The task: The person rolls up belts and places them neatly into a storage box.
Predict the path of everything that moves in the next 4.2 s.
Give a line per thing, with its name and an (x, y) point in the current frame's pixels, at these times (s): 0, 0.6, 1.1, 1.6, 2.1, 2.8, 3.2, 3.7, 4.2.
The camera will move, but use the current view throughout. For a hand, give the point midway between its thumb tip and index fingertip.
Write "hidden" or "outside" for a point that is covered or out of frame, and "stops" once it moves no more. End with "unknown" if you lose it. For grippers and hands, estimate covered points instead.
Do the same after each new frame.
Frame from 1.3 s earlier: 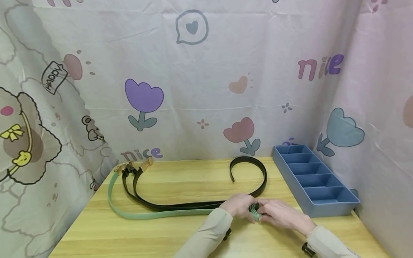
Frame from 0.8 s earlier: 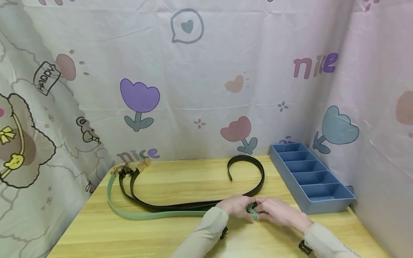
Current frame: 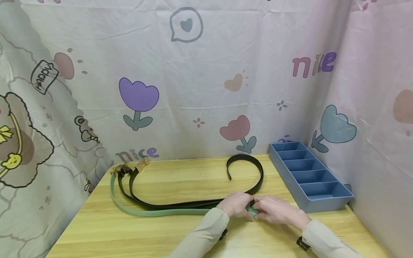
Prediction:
green belt with gold buckle: (179, 212) (181, 212) (183, 211) (185, 211) (187, 213) (189, 212) stops
left hand: (251, 217) (250, 219) (248, 217) (245, 218) (244, 217) (243, 219) (240, 217) stops
right hand: (254, 220) (254, 221) (250, 220) (248, 219) (248, 220) (245, 220) (243, 219) stops

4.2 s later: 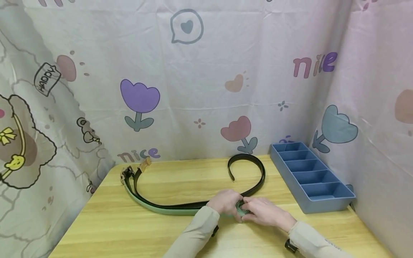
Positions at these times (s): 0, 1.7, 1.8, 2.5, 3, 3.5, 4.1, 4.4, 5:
green belt with gold buckle: (192, 212) (205, 214) (205, 215) (205, 214) (205, 215) (207, 218) (218, 217) (237, 210) (239, 216)
left hand: (238, 218) (121, 192) (120, 193) (120, 187) (121, 189) (131, 191) (202, 201) (226, 213) (239, 218)

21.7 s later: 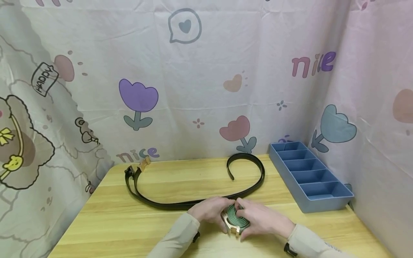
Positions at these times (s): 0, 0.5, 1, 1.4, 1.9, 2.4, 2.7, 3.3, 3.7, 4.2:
green belt with gold buckle: (236, 218) (237, 217) (239, 195) (240, 188) (231, 184) (239, 182) (244, 180) (261, 175) (280, 171) (299, 164)
left hand: (228, 224) (232, 222) (234, 195) (236, 188) (229, 183) (237, 187) (238, 184) (257, 181) (270, 189) (297, 206)
right hand: (237, 232) (239, 232) (241, 206) (239, 199) (236, 188) (231, 183) (237, 179) (254, 176) (276, 168) (298, 158)

